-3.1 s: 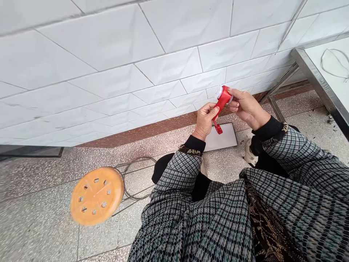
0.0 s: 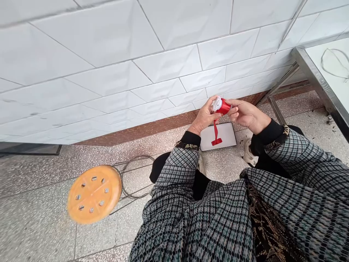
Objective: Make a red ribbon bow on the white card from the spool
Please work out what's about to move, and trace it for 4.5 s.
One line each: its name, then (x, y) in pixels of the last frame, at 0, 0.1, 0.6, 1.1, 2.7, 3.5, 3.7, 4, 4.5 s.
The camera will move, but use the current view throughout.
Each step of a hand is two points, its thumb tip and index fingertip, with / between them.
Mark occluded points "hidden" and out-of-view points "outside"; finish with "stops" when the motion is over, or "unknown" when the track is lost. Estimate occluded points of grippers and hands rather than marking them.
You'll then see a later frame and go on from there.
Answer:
loose coil of red ribbon: (216, 141) (215, 139) (215, 129) (219, 137) hidden (214, 138) (217, 136) (216, 131) (214, 139)
left hand: (226, 115)/(222, 97) (225, 114)/(220, 98) (224, 107)/(218, 94) (226, 112)/(220, 93) unknown
right hand: (222, 101)/(223, 100) (223, 101)/(223, 100) (219, 93)/(225, 102) (222, 98)/(225, 100) (223, 98)/(225, 97) (217, 99)/(226, 104) (222, 96)/(228, 99) stops

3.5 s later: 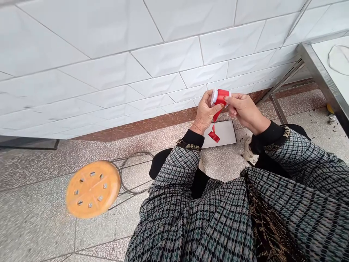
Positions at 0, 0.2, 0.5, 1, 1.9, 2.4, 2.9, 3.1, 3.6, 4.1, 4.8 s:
loose coil of red ribbon: (214, 136) (218, 133) (217, 128) (214, 137) (217, 136) (219, 129) (212, 133) (218, 137) (215, 125) (218, 137) (213, 135)
left hand: (225, 104)/(218, 90) (227, 106)/(220, 92) (228, 108)/(222, 87) (228, 106)/(221, 91) (231, 105)/(225, 111) (228, 108)/(222, 93) (229, 106)/(221, 94) (228, 112)/(224, 94) (228, 106)/(222, 95) (230, 105)/(222, 97) (230, 106)/(224, 93)
right hand: (219, 96)/(227, 101) (223, 93)/(230, 96) (224, 95)/(226, 95) (223, 92)/(230, 99) (224, 91)/(229, 94) (226, 96)/(229, 96) (220, 94)/(226, 98) (222, 97)/(226, 99) (219, 95)/(226, 100) (224, 95)/(227, 96) (225, 97)/(227, 96)

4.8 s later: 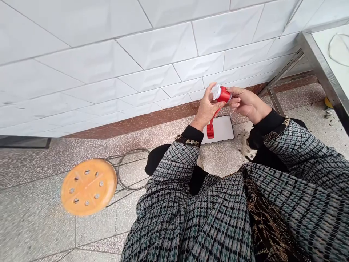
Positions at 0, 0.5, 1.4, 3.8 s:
white spool wound with red ribbon: (222, 94) (219, 91) (208, 90) (206, 130)
loose coil of red ribbon: (210, 131) (214, 121) (204, 148) (212, 132)
left hand: (227, 100)/(221, 87) (216, 90)/(205, 79) (210, 91)/(206, 84) (208, 129)/(204, 128)
right hand: (222, 90)/(224, 89) (232, 85)/(229, 91) (209, 143)/(207, 146) (215, 129)/(212, 131)

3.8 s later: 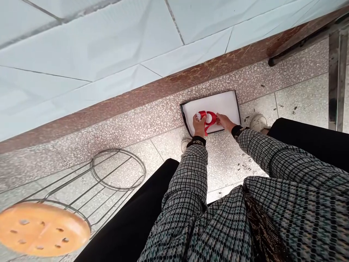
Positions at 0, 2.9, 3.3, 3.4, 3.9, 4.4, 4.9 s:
white spool wound with red ribbon: (201, 116) (210, 104) (216, 96) (220, 93) hidden hidden hidden
loose coil of red ribbon: (210, 119) (215, 109) stops
left hand: (205, 115)/(199, 113) (214, 103)/(207, 100) (223, 99)/(211, 88) (229, 98)/(215, 82) unknown

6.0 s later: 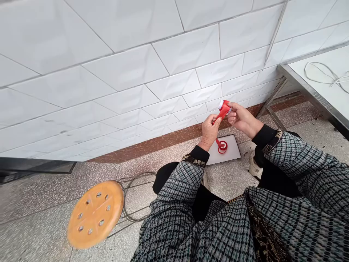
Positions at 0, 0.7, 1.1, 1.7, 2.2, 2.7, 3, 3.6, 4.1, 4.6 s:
white spool wound with red ribbon: (225, 108) (224, 118) (222, 116) (229, 110) (227, 122) (225, 116) (230, 113) (227, 121) (227, 116) (228, 118)
left hand: (222, 117)/(219, 120) (227, 124)/(221, 109) (228, 122)/(219, 110) (225, 118)/(220, 124) (229, 130)/(226, 112) (228, 122)/(222, 113) (230, 122)/(227, 127) (229, 128)/(223, 111) (230, 121)/(224, 117) (228, 123)/(225, 118)
right hand: (225, 104)/(227, 103) (227, 115)/(228, 113) (223, 114)/(226, 117) (229, 107)/(232, 106) (228, 118)/(229, 118) (224, 116)/(228, 122) (231, 109)/(231, 108) (229, 117)/(230, 116) (226, 112)/(230, 115) (228, 113)/(230, 114)

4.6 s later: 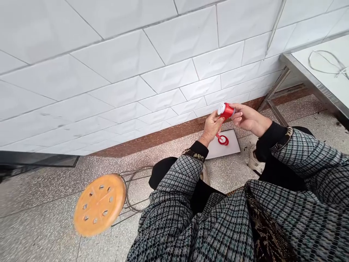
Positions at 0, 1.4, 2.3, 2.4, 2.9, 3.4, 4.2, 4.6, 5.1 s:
white spool wound with red ribbon: (226, 111) (230, 109) (226, 114) (229, 111) (229, 112) (229, 118) (229, 112) (228, 118) (232, 108)
left hand: (226, 116)/(223, 111) (231, 120)/(227, 121) (230, 118)/(226, 111) (230, 117)/(227, 114) (231, 119)/(228, 125) (232, 125)/(227, 109) (230, 119)/(226, 123) (233, 125)/(226, 110) (231, 117)/(228, 117)
right hand: (227, 106)/(229, 106) (232, 104)/(234, 103) (226, 111)/(229, 115) (227, 109)/(231, 114) (231, 108)/(232, 107) (230, 113)/(232, 112) (231, 109)/(232, 107) (230, 113)/(231, 112) (232, 105)/(232, 105)

